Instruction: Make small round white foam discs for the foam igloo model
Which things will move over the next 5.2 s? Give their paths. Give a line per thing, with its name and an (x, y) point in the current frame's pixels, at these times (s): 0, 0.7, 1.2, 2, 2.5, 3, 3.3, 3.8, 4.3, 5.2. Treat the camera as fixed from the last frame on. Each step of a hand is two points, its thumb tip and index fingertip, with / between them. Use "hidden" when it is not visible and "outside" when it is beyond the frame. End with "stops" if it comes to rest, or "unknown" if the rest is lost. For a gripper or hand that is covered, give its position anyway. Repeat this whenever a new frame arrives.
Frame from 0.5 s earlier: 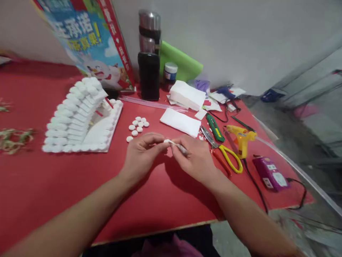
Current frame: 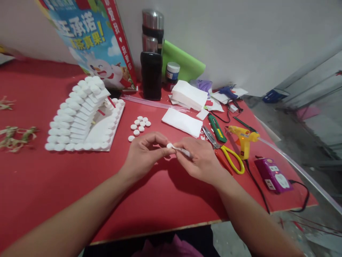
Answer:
white folded foam strip with rounded end: (172, 146) (171, 149) (172, 141) (177, 145) (176, 143) (172, 141) (171, 146) (170, 145) (169, 138) (172, 139)
left hand: (177, 151)/(168, 149) (177, 154)/(169, 152) (176, 144)/(177, 140) (170, 140)/(170, 139) (172, 141)/(171, 141) (173, 142)/(171, 140) (177, 151)/(169, 146) (176, 149)/(170, 148) (172, 141)/(171, 140) (173, 142)/(171, 139)
right hand: (177, 151)/(174, 153) (172, 151)/(173, 157) (173, 142)/(173, 149) (181, 127)/(168, 139) (175, 138)/(170, 144) (174, 143)/(174, 149) (173, 147)/(171, 152) (172, 147)/(170, 151) (174, 137)/(173, 142) (173, 141)/(169, 144)

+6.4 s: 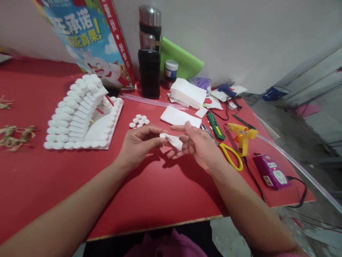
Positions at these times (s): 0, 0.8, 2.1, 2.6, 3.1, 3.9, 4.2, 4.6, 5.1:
left hand: (169, 140)/(165, 136) (171, 142)/(168, 138) (173, 149)/(165, 146) (172, 141)/(171, 141) (173, 143)/(170, 143) (172, 142)/(170, 142) (174, 144)/(167, 144) (174, 144)/(169, 143) (175, 143)/(169, 142)
right hand: (179, 126)/(168, 131) (169, 142)/(160, 135) (168, 145)/(169, 152) (171, 141)/(172, 143) (173, 144)/(171, 147) (169, 141)/(175, 143) (172, 145)/(174, 147) (172, 144)/(174, 144) (173, 138)/(175, 133)

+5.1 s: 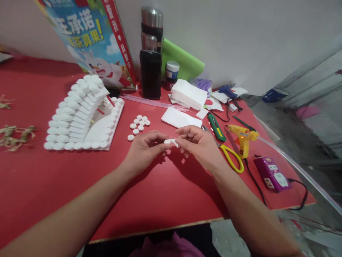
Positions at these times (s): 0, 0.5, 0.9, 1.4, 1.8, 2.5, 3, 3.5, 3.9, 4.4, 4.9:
left hand: (177, 144)/(171, 143) (173, 142)/(170, 141) (175, 143)/(171, 143) (176, 147)/(168, 146) (176, 147)/(169, 143) (174, 148)/(164, 144) (178, 149)/(166, 147) (176, 144)/(170, 143) (173, 141)/(168, 143) (172, 141)/(168, 142) (170, 139)/(165, 143)
right hand: (174, 140)/(176, 134) (172, 140)/(175, 138) (172, 141)/(175, 144) (174, 144)/(172, 147) (171, 144)/(170, 148) (171, 150)/(172, 144) (169, 146)/(171, 146) (171, 142)/(173, 145) (174, 140)/(176, 139) (188, 141)/(190, 148) (240, 149)/(244, 147)

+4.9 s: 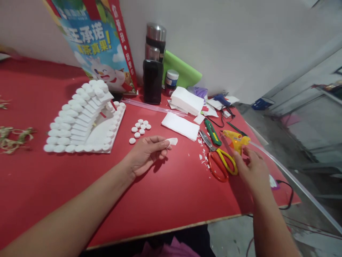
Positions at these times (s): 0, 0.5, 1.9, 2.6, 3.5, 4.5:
white folded foam strip with rounded end: (172, 141) (167, 135) stops
yellow hot glue gun: (237, 141) (255, 132) (195, 144) stops
left hand: (173, 142)/(167, 145) (170, 138)/(164, 136) (171, 138)/(165, 137) (168, 137)/(162, 135) (168, 136)/(163, 136) (163, 136)/(163, 136)
right hand: (235, 153)/(239, 151) (237, 136)/(236, 136) (188, 150)/(190, 163) (188, 152)/(191, 166) stops

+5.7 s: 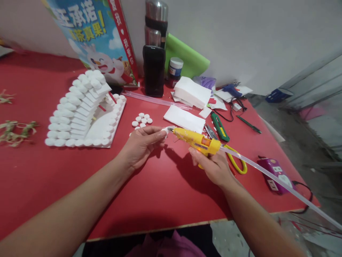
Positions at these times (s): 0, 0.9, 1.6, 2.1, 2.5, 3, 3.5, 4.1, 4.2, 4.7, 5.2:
white folded foam strip with rounded end: (167, 130) (167, 129) (166, 128) (166, 127) (167, 128) (168, 128) (165, 125) (167, 128) (168, 127) (174, 134) (177, 147)
yellow hot glue gun: (199, 142) (203, 139) (200, 140) (203, 139) (201, 139) (203, 139) (218, 137) (247, 133) stops
left hand: (169, 132)/(165, 133) (169, 132)/(165, 132) (167, 131)/(163, 132) (165, 130)/(162, 131) (167, 131)/(164, 131) (167, 132)/(163, 132) (162, 127)/(159, 128) (166, 131)/(163, 131) (166, 131)/(163, 131) (172, 138)/(168, 137) (180, 151)/(178, 149)
right hand: (191, 149)/(197, 164) (193, 146)/(199, 162) (191, 148)/(195, 162) (193, 146)/(199, 162) (192, 147)/(198, 162) (192, 146)/(198, 162) (204, 143)/(203, 155) (235, 134)/(239, 139) (235, 136)/(240, 142) (233, 153)/(228, 148) (180, 140)/(180, 145)

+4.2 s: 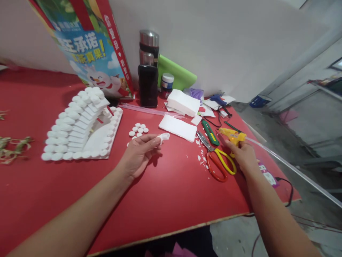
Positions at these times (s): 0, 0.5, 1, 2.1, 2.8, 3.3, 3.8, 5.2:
white folded foam strip with rounded end: (164, 136) (170, 142) (173, 154) (172, 145) (172, 146) (171, 147) (170, 146) (168, 148)
left hand: (163, 140)/(160, 140) (168, 146)/(165, 145) (176, 157)/(175, 156) (173, 148)/(170, 148) (172, 148)/(170, 149) (174, 148)/(172, 147) (173, 147)/(170, 145) (173, 152)/(165, 147)
right hand: (225, 141)/(230, 146) (222, 157)/(218, 152) (175, 147)/(176, 152) (174, 150)/(176, 146) (174, 147)/(173, 145) stops

